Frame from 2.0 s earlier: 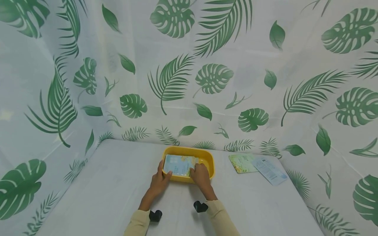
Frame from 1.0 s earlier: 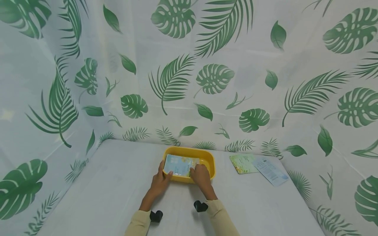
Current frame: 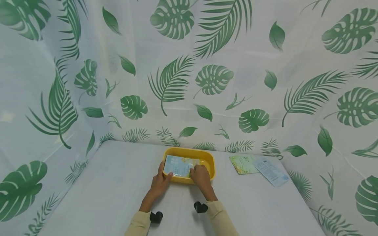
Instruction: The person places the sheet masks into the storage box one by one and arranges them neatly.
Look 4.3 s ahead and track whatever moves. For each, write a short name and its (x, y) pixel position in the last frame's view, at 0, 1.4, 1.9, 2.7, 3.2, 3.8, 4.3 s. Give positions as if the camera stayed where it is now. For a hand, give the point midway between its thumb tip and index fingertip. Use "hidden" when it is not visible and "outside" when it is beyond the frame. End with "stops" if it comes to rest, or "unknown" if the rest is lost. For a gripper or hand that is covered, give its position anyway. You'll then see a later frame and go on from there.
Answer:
right hand: (198, 171) (223, 163) (250, 176) (248, 173) (246, 173) (251, 174) (253, 174)

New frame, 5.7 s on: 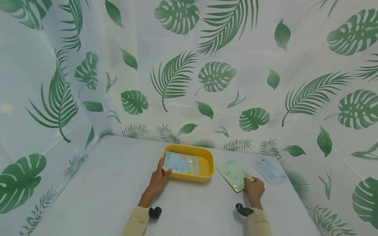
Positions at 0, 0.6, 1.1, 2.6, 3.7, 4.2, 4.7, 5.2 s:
green sheet mask packet: (234, 175) (236, 176) (238, 175) (199, 160) (181, 163) stops
right hand: (256, 178) (257, 178) (256, 179) (218, 158) (201, 163) stops

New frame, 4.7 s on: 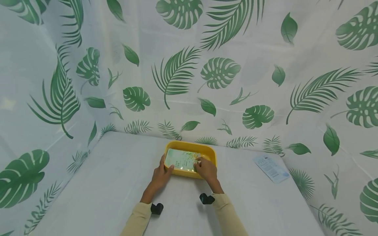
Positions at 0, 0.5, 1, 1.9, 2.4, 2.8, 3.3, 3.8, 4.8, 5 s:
right hand: (202, 162) (202, 163) (202, 163) (202, 162) (214, 156) (246, 164) (281, 183) (281, 183) (283, 181) (280, 180)

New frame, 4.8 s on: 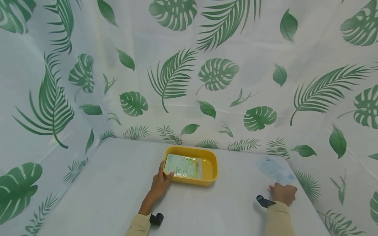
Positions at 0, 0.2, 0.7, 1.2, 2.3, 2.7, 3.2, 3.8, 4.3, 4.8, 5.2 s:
pale blue sheet mask packet: (276, 171) (273, 170) (271, 170) (254, 176) (254, 181) (256, 182) (253, 187) (250, 188) (247, 180) (220, 165) (196, 165)
right hand: (288, 185) (285, 184) (287, 184) (282, 183) (279, 186) (280, 187) (275, 191) (274, 192) (268, 182) (242, 166) (217, 162)

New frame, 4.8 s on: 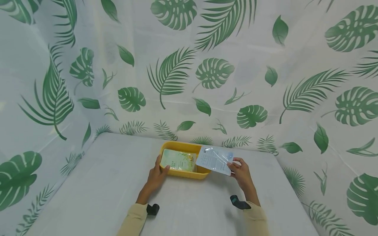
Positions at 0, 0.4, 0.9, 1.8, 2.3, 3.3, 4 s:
pale blue sheet mask packet: (214, 159) (192, 160) (183, 160) (177, 160) stops
right hand: (235, 161) (212, 157) (202, 158) (196, 163) (197, 165) (198, 163) (204, 162)

